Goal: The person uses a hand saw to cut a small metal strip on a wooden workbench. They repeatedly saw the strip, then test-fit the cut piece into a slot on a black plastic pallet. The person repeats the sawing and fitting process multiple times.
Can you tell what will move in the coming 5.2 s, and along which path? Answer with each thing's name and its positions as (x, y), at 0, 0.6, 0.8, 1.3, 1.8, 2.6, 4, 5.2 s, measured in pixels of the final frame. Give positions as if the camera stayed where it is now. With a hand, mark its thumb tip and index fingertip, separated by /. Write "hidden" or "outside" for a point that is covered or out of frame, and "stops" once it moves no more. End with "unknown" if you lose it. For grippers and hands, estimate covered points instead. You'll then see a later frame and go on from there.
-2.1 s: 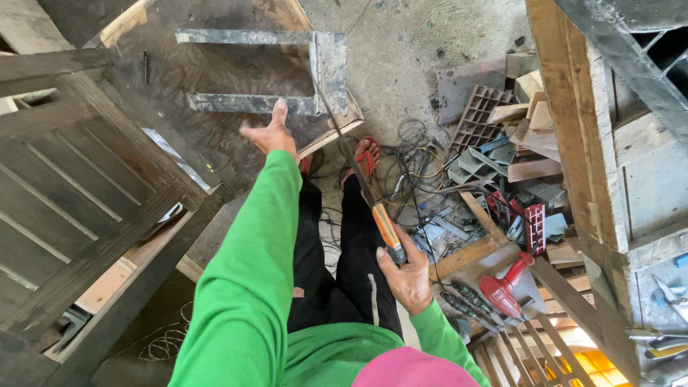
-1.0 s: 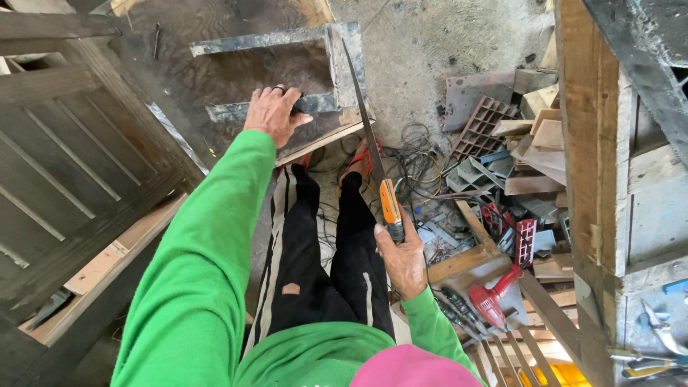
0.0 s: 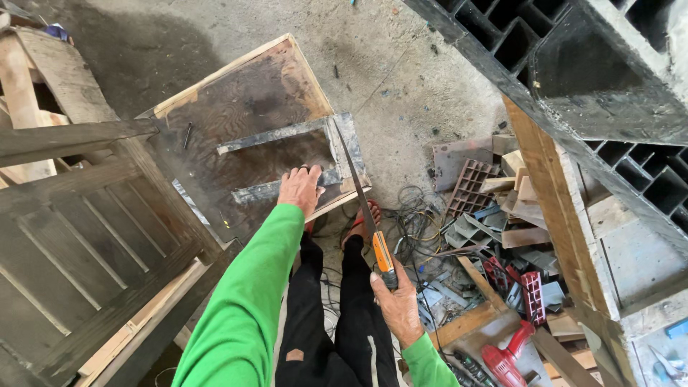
hand saw with orange handle: (369, 215) (376, 214) (391, 207) (391, 204) (389, 204) (383, 201) (364, 207) (344, 150)
U-shaped gray-black plastic pallet piece: (304, 157) (307, 153) (307, 153) (299, 142) (296, 137) (298, 151) (320, 165) (313, 144)
left hand: (322, 192)/(317, 178) (340, 196)/(321, 153) (334, 147)/(311, 136) (329, 122)/(320, 130) (289, 144)/(291, 122) (338, 144)/(311, 128) (331, 139)/(332, 134) (335, 145)/(330, 118)
right hand: (372, 282)/(382, 257) (378, 276)/(387, 257) (387, 269)/(392, 256) (386, 261)/(391, 247) (385, 260)/(392, 247) (380, 265)/(390, 245) (372, 266)/(383, 243) (348, 203)/(355, 179)

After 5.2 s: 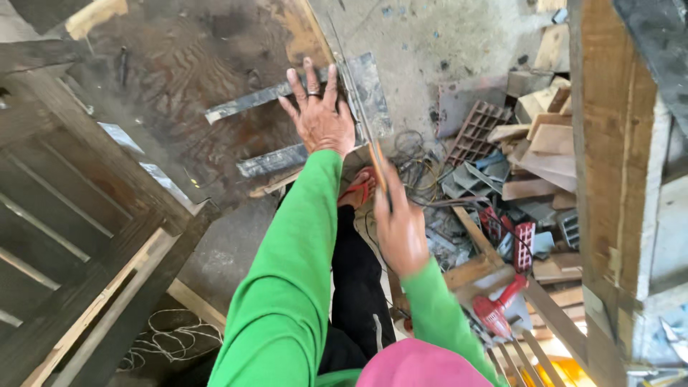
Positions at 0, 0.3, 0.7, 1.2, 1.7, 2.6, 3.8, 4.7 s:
hand saw with orange handle: (367, 129) (360, 97) (366, 97) (388, 186) (356, 94) (386, 172) (394, 196) (378, 194)
U-shaped gray-black plastic pallet piece: (317, 116) (321, 115) (325, 123) (324, 137) (325, 135) (322, 128) (323, 134) (315, 126)
left hand: (342, 112)/(333, 77) (347, 114)/(340, 73) (346, 120)/(337, 82) (347, 117)/(337, 76) (346, 124)/(339, 90) (344, 118)/(334, 81) (340, 93)/(328, 63) (331, 102)/(318, 74)
right hand: (378, 197)/(385, 166) (387, 187)/(382, 162) (380, 178)/(387, 150) (397, 240)/(402, 209) (365, 167)/(373, 135) (398, 227)/(407, 199) (405, 225)/(409, 199) (393, 283)/(402, 252)

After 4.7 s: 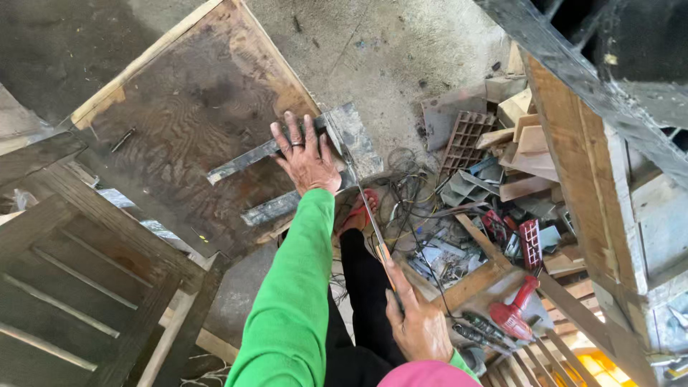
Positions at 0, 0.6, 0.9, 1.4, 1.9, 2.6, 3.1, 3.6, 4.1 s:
hand saw with orange handle: (373, 223) (363, 199) (373, 216) (363, 195) (348, 163) (393, 226) (365, 179) (355, 154) (370, 184)
U-shaped gray-black plastic pallet piece: (310, 163) (307, 171) (305, 168) (306, 167) (305, 162) (315, 156) (306, 152) (308, 146) (310, 155)
left hand: (323, 140)/(309, 117) (318, 143)/(305, 119) (317, 143)/(307, 119) (318, 140)/(302, 116) (317, 139)/(306, 120) (313, 121)/(311, 103) (310, 127)/(311, 111) (307, 131)/(308, 113) (303, 116)/(305, 99)
right hand: (394, 307)/(400, 277) (381, 253)/(385, 226) (387, 260)/(391, 232) (377, 241)/(378, 215) (370, 227)/(372, 201) (403, 258)/(401, 232) (385, 237)/(385, 213) (376, 224)/(378, 200) (386, 232)/(388, 210)

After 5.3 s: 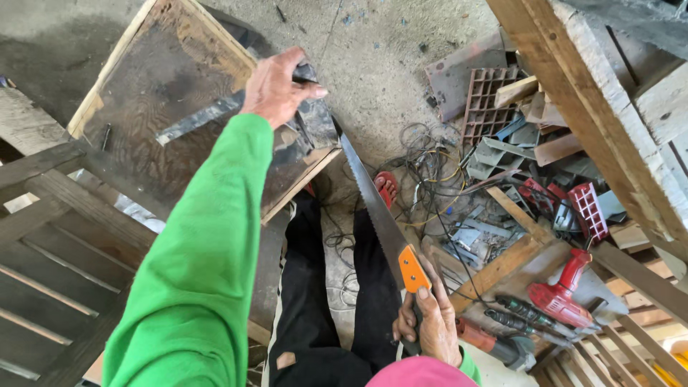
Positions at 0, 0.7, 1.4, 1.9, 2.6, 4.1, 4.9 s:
hand saw with orange handle: (387, 228) (390, 225) (395, 229) (384, 237) (365, 217) (351, 176) (373, 195)
U-shaped gray-black plastic pallet piece: (263, 124) (221, 123) (237, 149) (232, 125) (249, 89) (217, 86) (264, 80)
left hand: (324, 91)/(309, 77) (306, 180)/(312, 171) (303, 171)/(272, 103) (290, 180)/(303, 122) (303, 150)/(304, 155) (300, 138)/(301, 138) (321, 144)/(288, 147)
right hand: (422, 288)/(420, 254) (415, 294)/(419, 260) (416, 294)/(423, 260) (411, 314)/(415, 279) (383, 303)/(392, 261) (372, 231)/(372, 189) (385, 274)/(389, 230)

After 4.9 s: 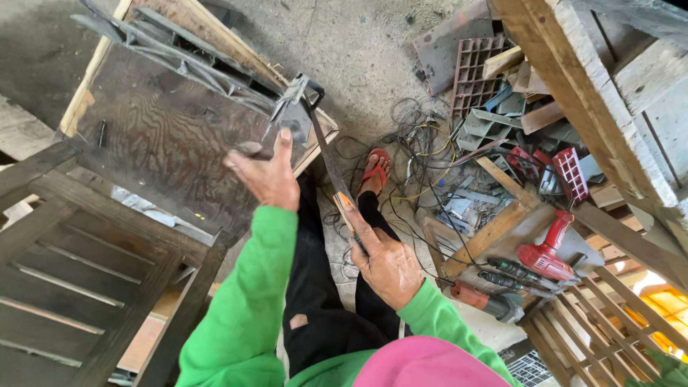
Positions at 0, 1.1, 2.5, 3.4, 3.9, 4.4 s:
hand saw with orange handle: (334, 177) (312, 179) (299, 158) (291, 135) (304, 151) (291, 109)
U-shaped gray-black plastic pallet piece: (220, 77) (243, 75) (217, 61) (225, 59) (212, 54) (242, 54)
left hand: (283, 132)/(256, 138) (269, 112)/(260, 98) (257, 100)/(244, 90) (260, 115)/(250, 97) (263, 110)/(250, 99) (272, 110)/(259, 100)
right hand: (353, 249)/(351, 209) (334, 247)/(333, 209) (316, 205)/(306, 160) (316, 196)/(311, 159) (325, 219)/(319, 177) (306, 160)/(309, 127)

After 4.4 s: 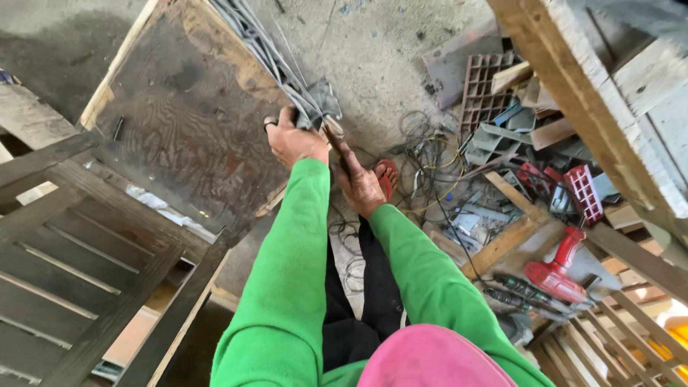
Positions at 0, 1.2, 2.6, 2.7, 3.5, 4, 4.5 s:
hand saw with orange handle: (326, 120) (327, 148) (346, 180) (350, 172) (357, 192) (336, 148) (352, 179)
U-shaped gray-black plastic pallet piece: (285, 67) (286, 55) (302, 63) (302, 56) (304, 62) (297, 51) (235, 34)
left hand: (308, 120)/(297, 110) (302, 114)/(286, 89) (290, 91)/(290, 89) (290, 91)/(288, 89) (296, 89)/(295, 72) (305, 113)/(302, 88) (292, 111)/(257, 79)
right hand: (335, 170)/(342, 138) (336, 205)/(338, 158) (360, 247)/(365, 208) (361, 247)/(365, 210) (360, 258)/(370, 219) (355, 221)/(361, 183) (361, 231)/(370, 196)

